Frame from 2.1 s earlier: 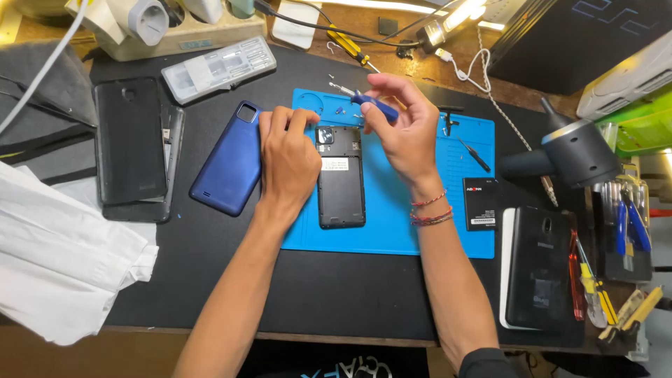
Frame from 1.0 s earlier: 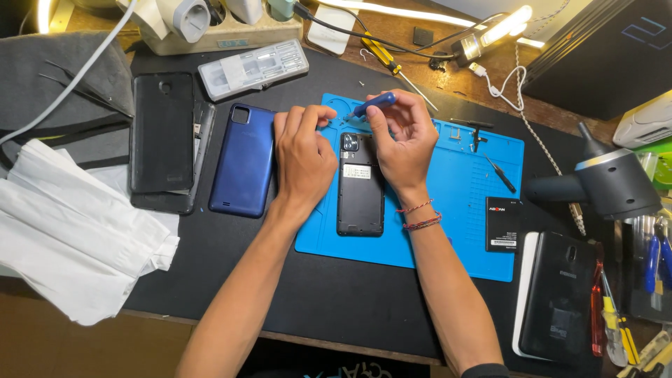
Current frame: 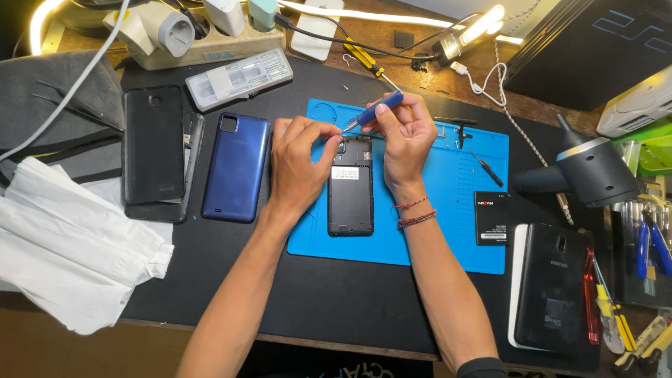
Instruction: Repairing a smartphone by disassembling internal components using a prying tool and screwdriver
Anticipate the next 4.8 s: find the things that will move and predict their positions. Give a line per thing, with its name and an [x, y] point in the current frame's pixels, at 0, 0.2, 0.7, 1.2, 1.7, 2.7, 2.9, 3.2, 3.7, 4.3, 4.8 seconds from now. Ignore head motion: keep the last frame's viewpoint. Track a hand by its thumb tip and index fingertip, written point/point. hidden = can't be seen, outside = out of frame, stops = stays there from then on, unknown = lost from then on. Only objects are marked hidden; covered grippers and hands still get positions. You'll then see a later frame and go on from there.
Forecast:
blue-handled precision screwdriver: [373, 112] [374, 112] [373, 112] [380, 112] [366, 111] [346, 116] [345, 117] [345, 116] [353, 111] [358, 112] [361, 111]
left hand: [340, 136]/[339, 134] [340, 136]/[338, 136] [340, 137]/[337, 140] [344, 141]/[332, 128] [301, 130]/[313, 121] [295, 134]/[317, 133] [292, 132]/[314, 131] [290, 133]/[311, 129] [309, 138]/[318, 131] [329, 138]/[328, 136] [332, 139]/[328, 138]
right hand: [380, 105]/[387, 96] [381, 105]/[388, 96] [379, 106]/[387, 97] [386, 104]/[397, 93] [361, 112]/[375, 92] [341, 121]/[350, 97] [341, 122]/[349, 99] [340, 121]/[349, 97] [354, 111]/[364, 89] [362, 107]/[371, 87] [365, 107]/[374, 87]

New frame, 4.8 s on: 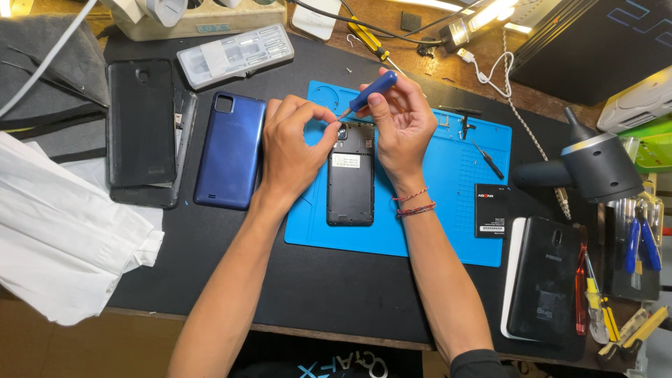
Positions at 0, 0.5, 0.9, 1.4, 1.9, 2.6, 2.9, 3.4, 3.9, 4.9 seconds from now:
blue-handled precision screwdriver: [368, 96] [369, 96] [378, 91] [380, 92] [380, 92] [379, 90] [381, 91] [379, 95] stops
left hand: [335, 124]/[331, 123] [340, 123]/[338, 118] [337, 115]/[339, 115] [338, 119]/[338, 120] [324, 118]/[329, 116] [324, 120]/[330, 118] [325, 121]/[331, 119] [344, 127]/[344, 111] [339, 121]/[342, 119] [346, 132]/[341, 124]
right hand: [372, 92]/[383, 70] [375, 91]/[386, 69] [388, 90]/[397, 72] [392, 91]/[402, 69] [382, 89]/[400, 73] [380, 88]/[395, 72] [386, 87]/[407, 72] [391, 89]/[403, 74] [389, 90]/[399, 76] [384, 91]/[395, 76]

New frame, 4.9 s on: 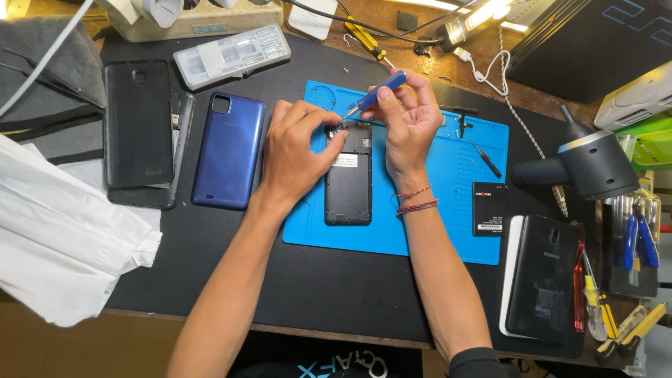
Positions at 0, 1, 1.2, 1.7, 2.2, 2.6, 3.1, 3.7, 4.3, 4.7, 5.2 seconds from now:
blue-handled precision screwdriver: [374, 97] [374, 97] [375, 97] [376, 96] [377, 95] [376, 95] [377, 96] [377, 96] [354, 99] [350, 101] [349, 101]
left hand: [343, 131]/[338, 124] [337, 123]/[337, 124] [337, 123]/[338, 121] [340, 121]/[336, 122] [341, 121]/[336, 122] [342, 120]/[336, 122] [342, 119]/[335, 123] [319, 108]/[321, 115] [296, 106]/[309, 103] stops
right hand: [381, 90]/[391, 75] [379, 92]/[392, 77] [382, 91]/[395, 76] [385, 91]/[396, 76] [385, 91]/[399, 75] [386, 91]/[398, 74] [384, 92]/[396, 74] [381, 91]/[396, 72] [353, 105]/[368, 76] [349, 107]/[361, 79] [345, 109]/[358, 80]

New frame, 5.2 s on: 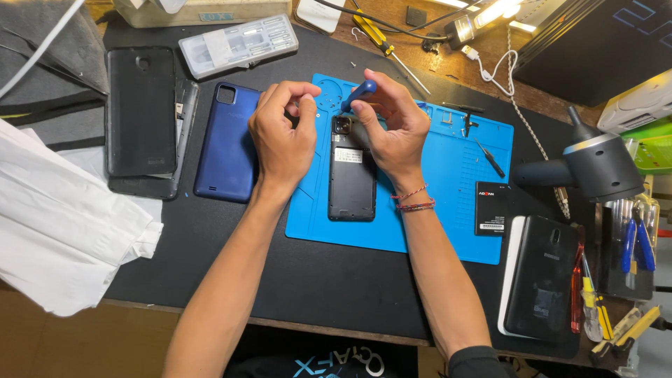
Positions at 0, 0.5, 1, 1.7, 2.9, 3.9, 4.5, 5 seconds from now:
blue-handled precision screwdriver: [358, 96] [354, 96] [348, 98] [341, 97] [346, 91] [347, 96] stops
left hand: [304, 98]/[318, 96] [344, 115]/[347, 101] [344, 106]/[348, 95] [338, 106]/[345, 93] [344, 111]/[338, 78] [348, 101]/[336, 77] [349, 104]/[342, 81] [354, 107]/[333, 78]
right hand: [354, 104]/[368, 74] [348, 104]/[362, 78] [357, 97]/[352, 73] [339, 90]/[337, 82] [343, 91]/[350, 82] [349, 96]/[345, 75] [344, 98]/[341, 86] [350, 89]/[345, 74]

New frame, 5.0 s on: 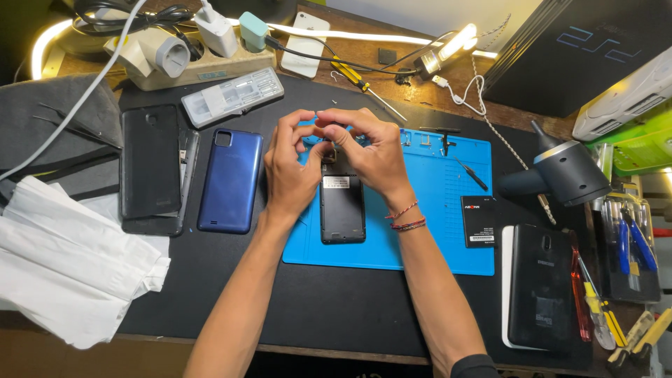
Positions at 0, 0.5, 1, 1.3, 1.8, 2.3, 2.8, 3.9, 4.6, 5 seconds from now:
blue-handled precision screwdriver: [327, 132] [329, 129] [323, 131] [328, 127] [342, 123] [352, 119] [347, 123] [354, 121] stops
left hand: [334, 140]/[312, 117] [335, 140]/[315, 119] [329, 137]/[315, 113] [329, 140]/[318, 117] [311, 139]/[314, 113] [288, 141]/[291, 117] [293, 143]/[293, 118] [311, 146]/[315, 130] [325, 145]/[324, 142] [330, 146]/[327, 142]
right hand: [325, 125]/[320, 114] [316, 130]/[324, 116] [320, 129]/[313, 114] [317, 129]/[327, 112] [331, 122]/[344, 109] [359, 110]/[371, 102] [346, 114]/[361, 104] [361, 109]/[373, 104] [370, 110]/[377, 105] [370, 111]/[375, 106]

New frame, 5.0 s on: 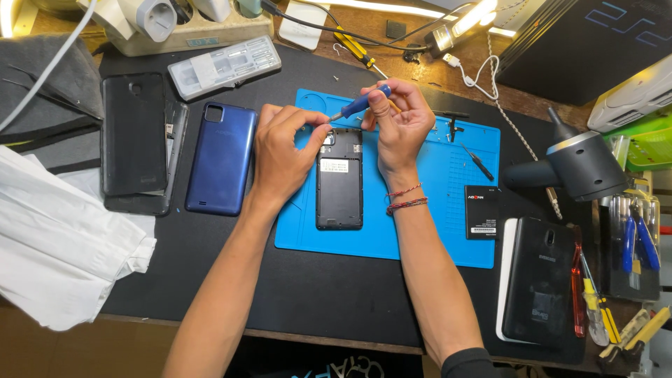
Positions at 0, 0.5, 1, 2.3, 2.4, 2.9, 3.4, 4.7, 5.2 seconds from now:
left hand: [329, 126]/[326, 122] [332, 128]/[331, 126] [343, 141]/[341, 141] [325, 112]/[324, 106] [325, 114]/[323, 108] [325, 112]/[322, 105] [321, 118]/[318, 108] [325, 126]/[325, 116] [326, 125]/[323, 116]
right hand: [375, 89]/[380, 84] [387, 85]/[388, 82] [392, 83]/[392, 81] [406, 94]/[398, 84] [404, 95]/[396, 85] [398, 96]/[392, 85] [391, 95]/[389, 86] stops

